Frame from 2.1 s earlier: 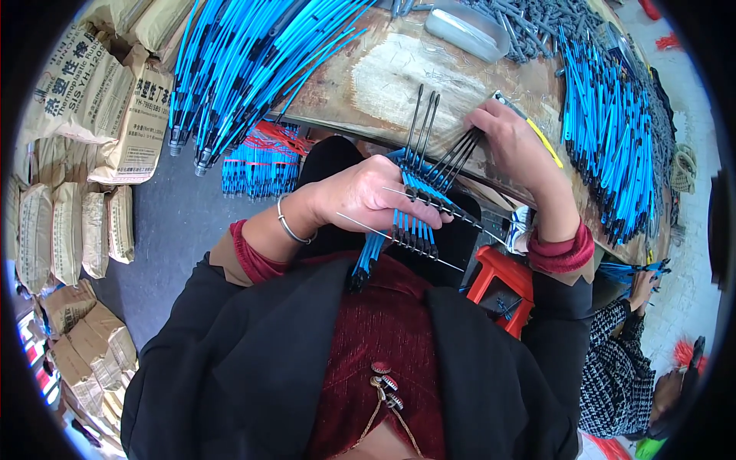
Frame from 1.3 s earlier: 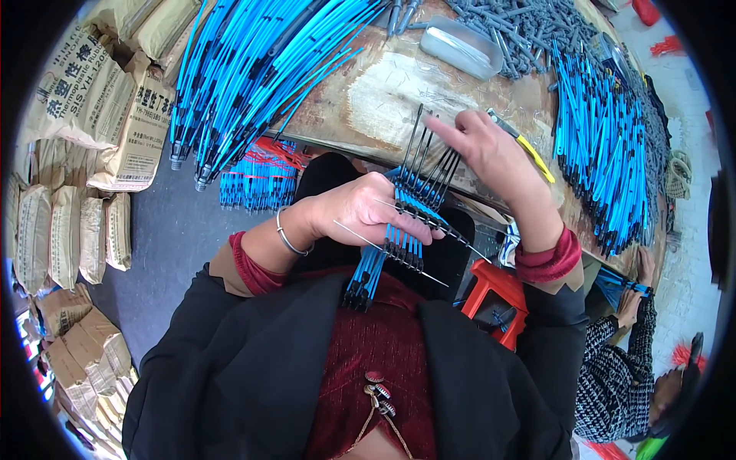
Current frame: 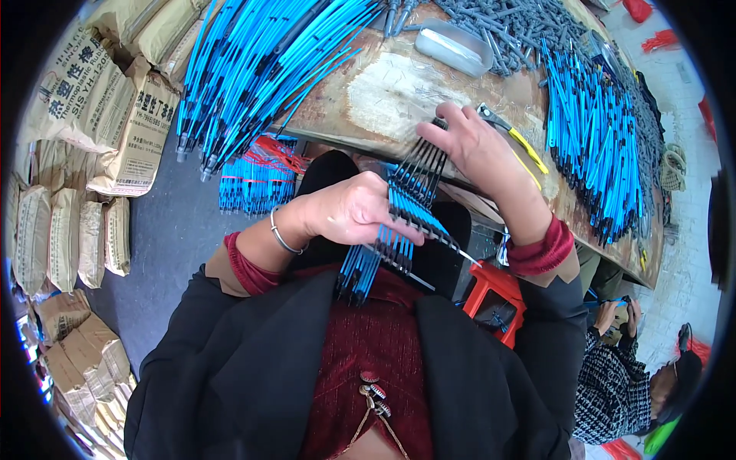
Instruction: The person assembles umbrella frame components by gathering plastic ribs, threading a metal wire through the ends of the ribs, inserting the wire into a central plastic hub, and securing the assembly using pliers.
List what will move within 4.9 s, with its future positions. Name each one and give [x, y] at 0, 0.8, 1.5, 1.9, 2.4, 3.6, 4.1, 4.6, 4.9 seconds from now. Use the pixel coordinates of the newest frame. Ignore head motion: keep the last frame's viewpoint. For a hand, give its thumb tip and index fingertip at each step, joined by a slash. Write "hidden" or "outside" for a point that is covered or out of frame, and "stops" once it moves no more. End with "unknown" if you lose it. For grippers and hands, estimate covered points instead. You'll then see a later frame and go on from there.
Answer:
bundle of blue umbrella ribs with threaded wire: [403, 213] [379, 250] [403, 242] [396, 251] [408, 230] [417, 218] [405, 219] [395, 228] [395, 226]
gray plastic hub: hidden hidden hidden hidden hidden hidden [382, 151] [377, 178] [383, 181]
left hand: [390, 235]/[419, 235] [384, 275]/[395, 270] [409, 255]/[419, 236] [411, 239]/[423, 222] [397, 196]/[402, 186] outside [384, 150]/[398, 126] [370, 177]/[385, 153] [375, 180]/[388, 157]
right hand: [454, 143]/[430, 128] [384, 255]/[372, 237] [387, 238]/[428, 212] [382, 239]/[420, 220] [395, 221]/[422, 203] [402, 211]/[425, 196] [395, 214]/[415, 202] [384, 221]/[406, 207] [384, 220]/[408, 205]

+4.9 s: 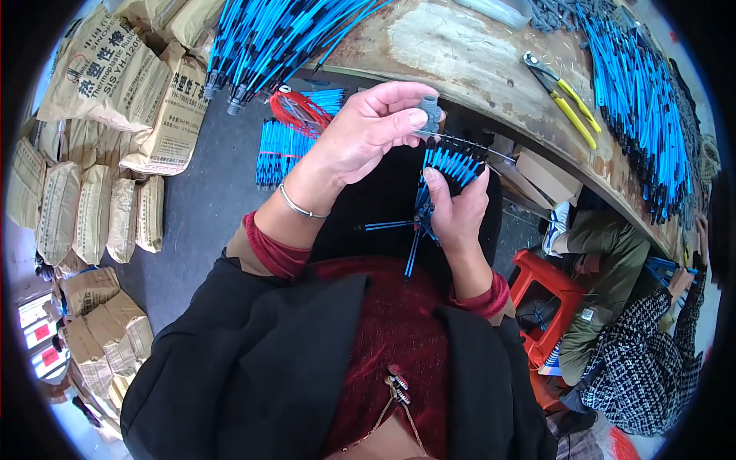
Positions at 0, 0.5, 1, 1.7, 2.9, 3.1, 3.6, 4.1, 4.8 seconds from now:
bundle of blue umbrella ribs with threaded wire: [442, 178] [443, 177] [446, 174] [444, 175] [435, 167] [436, 165] [431, 168] [427, 174] [437, 186]
gray plastic hub: [428, 117] [429, 115] [439, 111] [436, 116] [429, 112] [435, 114] [426, 110] [419, 114] [438, 133]
left hand: [419, 114]/[432, 93] [416, 109]/[430, 90] [424, 109]/[437, 90] [434, 145]/[435, 98] [426, 135]/[428, 93] [430, 136]/[434, 96] [425, 132]/[424, 95] [411, 134]/[424, 99] [422, 152]/[447, 118]
right hand: [429, 170]/[455, 155] [430, 168]/[456, 155] [432, 166]/[458, 150] [428, 164]/[461, 151] [431, 155]/[449, 143] [430, 155]/[452, 145] [433, 150]/[445, 138] [428, 147]/[429, 143] [448, 159]/[417, 153]

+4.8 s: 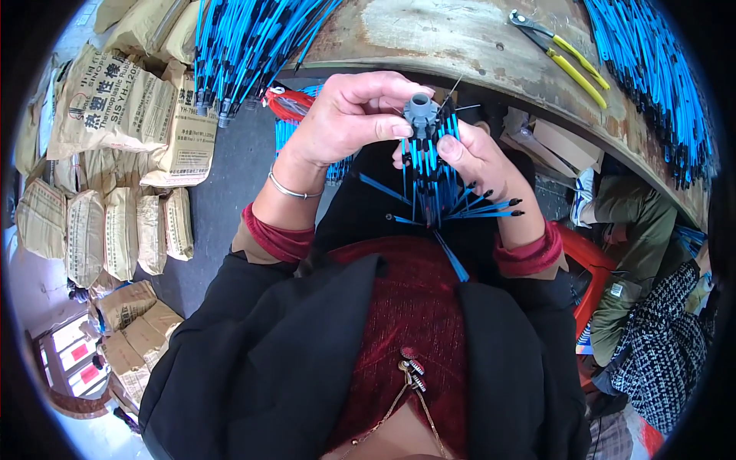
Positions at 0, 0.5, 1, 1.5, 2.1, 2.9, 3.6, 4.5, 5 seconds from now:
bundle of blue umbrella ribs with threaded wire: [430, 167] [441, 143] [421, 151] [407, 150] [410, 157] [413, 182] [404, 192] [402, 174] [449, 189]
gray plastic hub: [421, 112] [442, 76] [408, 81] [389, 85] [392, 97] [394, 100] [381, 116] [371, 94] [399, 118]
left hand: [407, 133]/[428, 94] [430, 87]/[425, 79] [418, 100]/[409, 80] [394, 104]/[390, 77] [399, 112]/[408, 91] [422, 121]/[409, 99] [413, 139]/[408, 110] [402, 108]/[397, 102] [431, 136]/[439, 110]
right hand: [436, 136]/[410, 135] [449, 110]/[439, 111] [431, 130]/[441, 122] [417, 120]/[421, 112] [415, 130]/[421, 136] [415, 147]/[422, 136] [410, 150]/[407, 143] [416, 153]/[420, 145] [558, 37]/[579, 23]

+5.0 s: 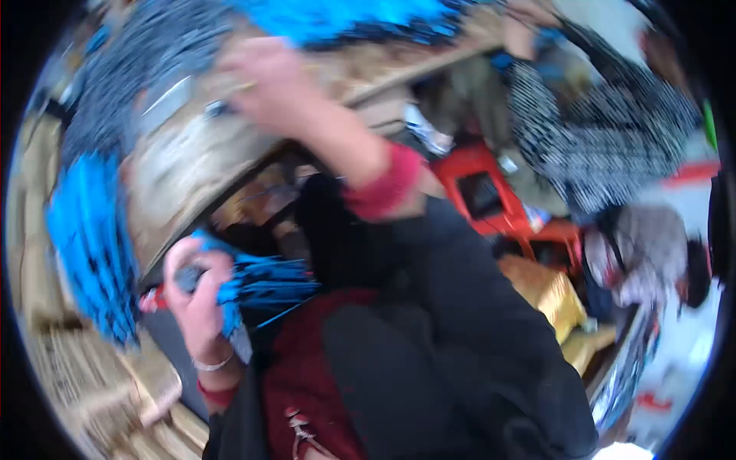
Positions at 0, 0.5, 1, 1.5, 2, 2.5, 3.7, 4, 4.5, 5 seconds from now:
bundle of blue umbrella ribs with threaded wire: [255, 282] [269, 279] [261, 273] [248, 306] [249, 308] [260, 315] [264, 318] [259, 313] [261, 312] [264, 314]
gray plastic hub: [190, 278] [189, 265] [182, 248] [212, 263] [216, 258] [239, 259] [246, 273] [228, 263] [231, 260] [239, 262]
yellow-handled pliers: [233, 98] [229, 103] [297, 191] [290, 219] [275, 214] [316, 229] [329, 267] [295, 222] [307, 237] [317, 232]
left hand: [214, 267]/[203, 249] [211, 257]/[209, 251] [197, 235]/[198, 231] [255, 283]/[230, 241] [261, 271]/[232, 248] [284, 277]/[252, 234] [283, 298]/[264, 263] [271, 276]/[247, 246] [271, 267]/[250, 249] [274, 271]/[256, 256]
right hand: [229, 98]/[229, 70] [237, 128]/[233, 104] [294, 253]/[274, 199] [307, 201]/[275, 211] [300, 193]/[260, 207] [350, 215]/[302, 209] [371, 294]/[342, 284] [346, 254]/[300, 213] [356, 274]/[305, 240] [344, 245]/[320, 238]

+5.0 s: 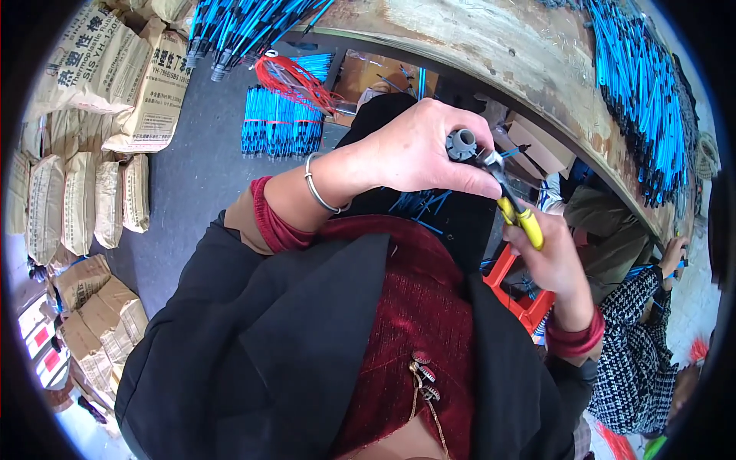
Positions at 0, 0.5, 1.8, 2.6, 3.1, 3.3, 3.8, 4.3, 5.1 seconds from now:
bundle of blue umbrella ribs with threaded wire: [421, 202] [421, 195] [431, 218] [427, 197] [427, 203] [429, 209] [434, 212] [430, 200] [423, 172]
gray plastic hub: [461, 145] [460, 124] [464, 180] [451, 145] [452, 153] [458, 162] [464, 164] [448, 147] [389, 87]
yellow-handled pliers: [509, 198] [513, 185] [500, 235] [505, 194] [506, 203] [502, 216] [505, 213] [487, 206] [529, 60]
left hand: [487, 192]/[481, 162] [485, 175]/[485, 142] [459, 237]/[486, 199] [465, 203]/[477, 167] [459, 209]/[477, 174] [465, 211]/[485, 177] [471, 211]/[482, 180] [464, 192]/[472, 165] [419, 125]/[439, 81]
right hand: [516, 229]/[507, 204] [518, 232]/[513, 215] [512, 290]/[487, 248] [509, 254]/[512, 198] [515, 258]/[516, 200] [512, 271]/[500, 213] [515, 259]/[519, 191] [488, 228]/[492, 195] [523, 100]/[531, 96]

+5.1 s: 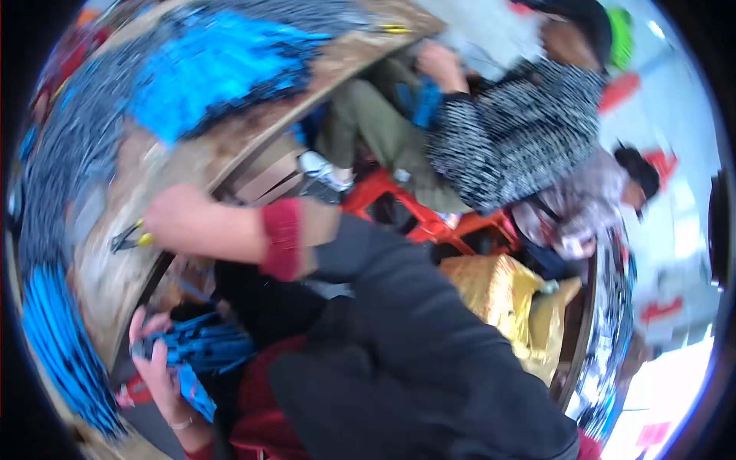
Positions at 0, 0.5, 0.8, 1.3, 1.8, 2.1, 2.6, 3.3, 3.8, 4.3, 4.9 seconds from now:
bundle of blue umbrella ribs with threaded wire: [201, 345] [218, 338] [215, 334] [126, 356] [225, 277] [222, 307] [208, 313] [204, 341] [243, 344] [239, 326] [232, 322]
gray plastic hub: [140, 348] [149, 333] [143, 326] [151, 337] [160, 350] hidden hidden hidden hidden hidden hidden
yellow-handled pliers: [138, 236] [166, 208] stops
left hand: [164, 342]/[147, 306] [151, 376]/[150, 313] [175, 328]/[161, 302] [77, 398]/[75, 380] [143, 331]/[148, 303] [155, 330]/[162, 303] [222, 349]/[229, 349] [186, 375]/[184, 338] [232, 354]/[239, 344] [235, 342]/[236, 331] [232, 335]/[231, 325]
right hand: [171, 241]/[172, 229] [251, 281]/[245, 255] [346, 287]/[346, 274] [244, 342]/[220, 289] [237, 315]/[203, 210] [213, 329]/[172, 264] [215, 326]/[193, 310] [220, 347]/[197, 330] [243, 347]/[226, 335] [230, 335]/[219, 317] [222, 328]/[208, 297]

